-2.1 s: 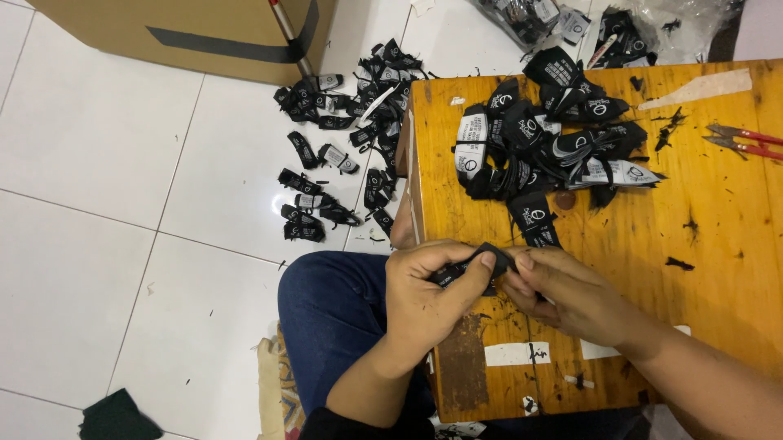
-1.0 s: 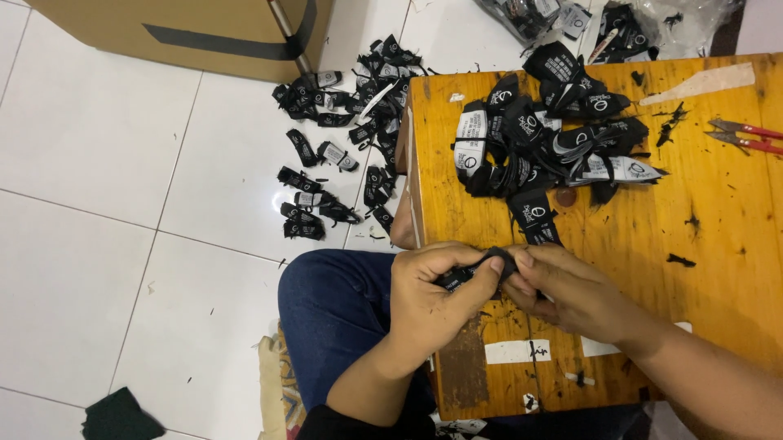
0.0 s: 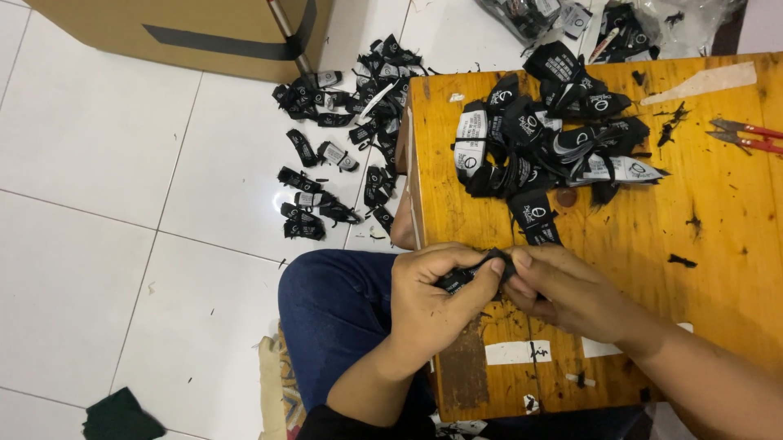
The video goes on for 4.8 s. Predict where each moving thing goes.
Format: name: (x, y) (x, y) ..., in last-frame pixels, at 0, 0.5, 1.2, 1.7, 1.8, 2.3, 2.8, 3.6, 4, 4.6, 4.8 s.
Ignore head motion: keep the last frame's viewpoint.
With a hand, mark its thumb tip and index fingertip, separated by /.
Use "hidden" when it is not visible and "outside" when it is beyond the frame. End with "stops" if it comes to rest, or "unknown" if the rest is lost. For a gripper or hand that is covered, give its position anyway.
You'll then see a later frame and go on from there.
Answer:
black-bladed thread snips: (527, 285) (527, 284) hidden hidden hidden hidden hidden hidden (519, 260) (508, 264) (508, 265)
left hand: (496, 264)/(500, 270) (495, 260)/(497, 266) (496, 260)/(497, 268) (494, 260)/(495, 264) (494, 259)/(497, 265) (496, 259)/(494, 265) (494, 259)/(494, 267) (493, 258)/(494, 266) (486, 249)/(487, 253) (485, 255)/(481, 259) (484, 255)/(481, 256)
right hand: (515, 249)/(524, 299) (518, 251)/(526, 302) (514, 247)/(528, 300) (514, 248)/(529, 298) (513, 244)/(528, 295) (510, 242)/(528, 298) (511, 244)/(528, 299) (511, 242)/(527, 301) (528, 227)/(524, 293) (514, 240)/(524, 300) (509, 245)/(527, 301)

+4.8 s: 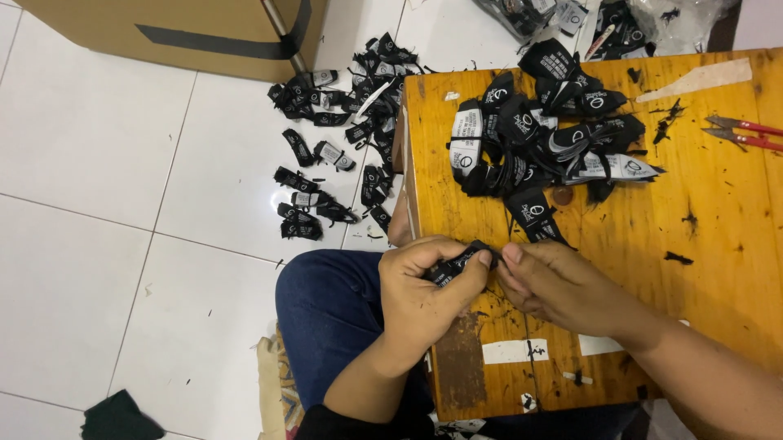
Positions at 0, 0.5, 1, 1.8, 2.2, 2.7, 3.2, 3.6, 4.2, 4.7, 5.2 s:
stack of black and white fabric labels: (460, 262) (461, 262) (464, 265) (464, 268) (464, 268) (464, 271) (468, 258) (476, 252) (478, 249) stops
black-bladed thread snips: (505, 264) (505, 263) hidden hidden hidden hidden (556, 231) (550, 276) (552, 262) (548, 282) (561, 271)
left hand: (482, 254)/(478, 256) (484, 257)/(481, 263) (489, 261)/(485, 269) (493, 264)/(488, 275) (494, 263)/(489, 273) (496, 264)/(488, 277) (473, 252)/(487, 261) (464, 255)/(481, 222) (484, 261)/(449, 203) (484, 261)/(475, 249) (492, 261)/(491, 250)
right hand: (507, 244)/(525, 300) (509, 244)/(528, 300) (507, 244)/(531, 302) (506, 243)/(527, 301) (509, 244)/(522, 302) (506, 244)/(526, 301) (530, 240)/(519, 267) (497, 278)/(494, 270) (490, 255)/(500, 236) (497, 262)/(499, 258) (505, 256)/(508, 247)

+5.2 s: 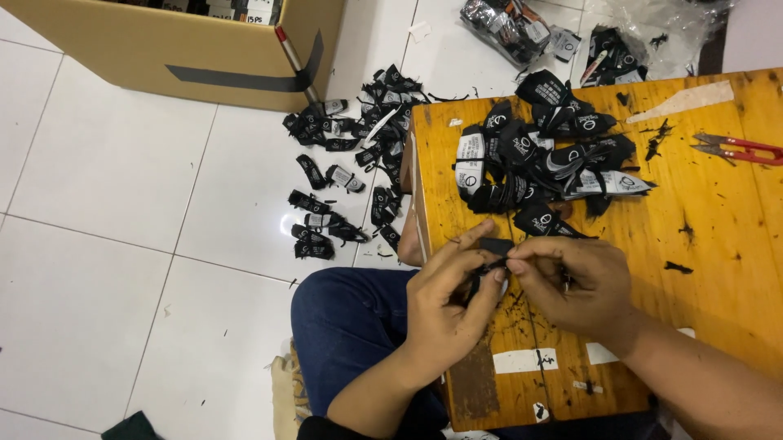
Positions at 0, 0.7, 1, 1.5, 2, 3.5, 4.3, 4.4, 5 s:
stack of black and white fabric labels: (488, 258) (474, 278) (471, 274) (471, 269) (470, 270) (474, 274) stops
black-bladed thread snips: (564, 279) (558, 258) (552, 271) (518, 268) stops
left hand: (499, 270)/(498, 260) (503, 274)/(510, 268) (494, 273)/(492, 262) (492, 268)/(495, 262) (491, 267)/(493, 266) (498, 276)/(495, 274) stops
right hand: (512, 266)/(514, 257) (516, 265)/(510, 265) (565, 254)/(520, 274) (526, 270)/(530, 305) (520, 269)/(534, 304) stops

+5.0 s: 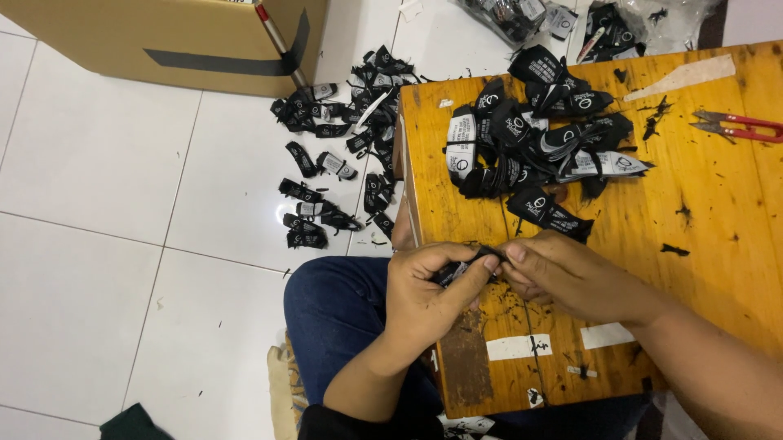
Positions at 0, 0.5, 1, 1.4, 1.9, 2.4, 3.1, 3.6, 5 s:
left hand: (492, 264)/(488, 267) (494, 264)/(489, 264) (486, 258)/(487, 254) (479, 255)/(482, 253) (482, 257)/(484, 254) (481, 259)/(484, 253) (480, 257)/(482, 254) (479, 257)/(482, 254) (486, 262)/(488, 259)
right hand: (509, 253)/(531, 293) (511, 252)/(534, 292) (517, 238)/(537, 285) (514, 238)/(531, 290) (509, 239)/(530, 290) (506, 238)/(534, 287) stops

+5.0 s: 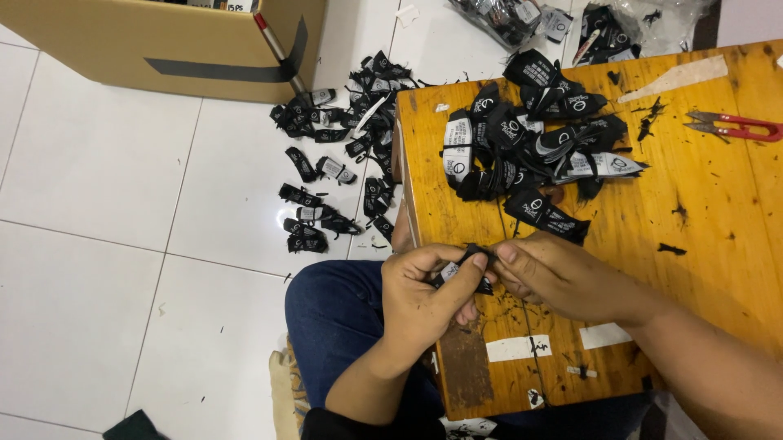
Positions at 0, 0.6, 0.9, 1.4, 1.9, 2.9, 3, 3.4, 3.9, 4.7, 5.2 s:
stack of black and white fabric labels: (459, 265) (461, 266) (461, 267) (460, 267) (463, 267) (495, 284) (500, 285) (500, 290) (498, 291) (507, 299) (516, 291)
black-bladed thread snips: (492, 255) (492, 256) (493, 257) (493, 257) (495, 257) (571, 297) (575, 282) (579, 305) (564, 260) outside outside
left hand: (482, 263)/(485, 260) (482, 263)/(481, 258) (485, 265)/(482, 259) (485, 265)/(481, 258) (486, 263)/(487, 262) (497, 290)/(482, 242) (502, 296)/(470, 239) (498, 294)/(479, 275) (505, 289)/(510, 286) (523, 297)/(532, 308) (531, 291)/(541, 309)
right hand: (499, 239)/(534, 289) (501, 240)/(533, 287) (498, 238)/(532, 288) (498, 239)/(528, 288) (498, 240)/(525, 289) (512, 311)/(508, 300) (516, 282)/(514, 267) (514, 289)/(507, 294) (507, 277)/(508, 268) outside outside

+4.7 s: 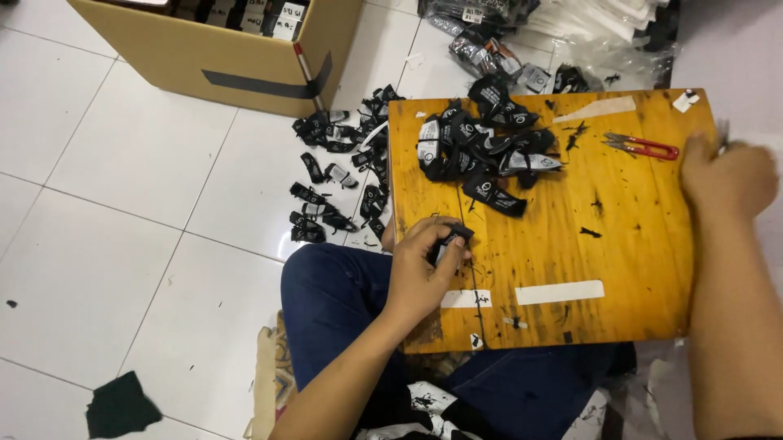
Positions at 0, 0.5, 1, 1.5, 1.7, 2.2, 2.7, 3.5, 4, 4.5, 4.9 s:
stack of black and white fabric labels: (450, 241) (458, 235) (571, 128) (575, 145) (578, 142) (589, 134) (593, 132) (598, 133) (597, 137) (600, 129) (603, 139)
black-bladed thread snips: (723, 138) (718, 161) (676, 145) (599, 185) (611, 173) (619, 166) (623, 165) (631, 166) (628, 167) (639, 152) (667, 159)
left hand: (461, 238)/(469, 250) (468, 236)/(476, 251) (582, 126)/(579, 131) (597, 146)/(598, 142) (601, 147)/(602, 142) (610, 137)/(616, 135) (614, 136)/(620, 131) (619, 137)/(624, 133) (621, 142)/(625, 139) (629, 131)/(630, 122) (617, 111)/(626, 115)
right hand: (698, 133)/(721, 164) (709, 153)/(718, 182) (668, 146)/(670, 150) (603, 172)/(590, 199) (617, 158)/(606, 190) (621, 147)/(620, 184) (622, 145)/(624, 182) (629, 142)/(631, 184) (624, 138)/(630, 182) (656, 136)/(625, 170) (614, 154)/(621, 145)

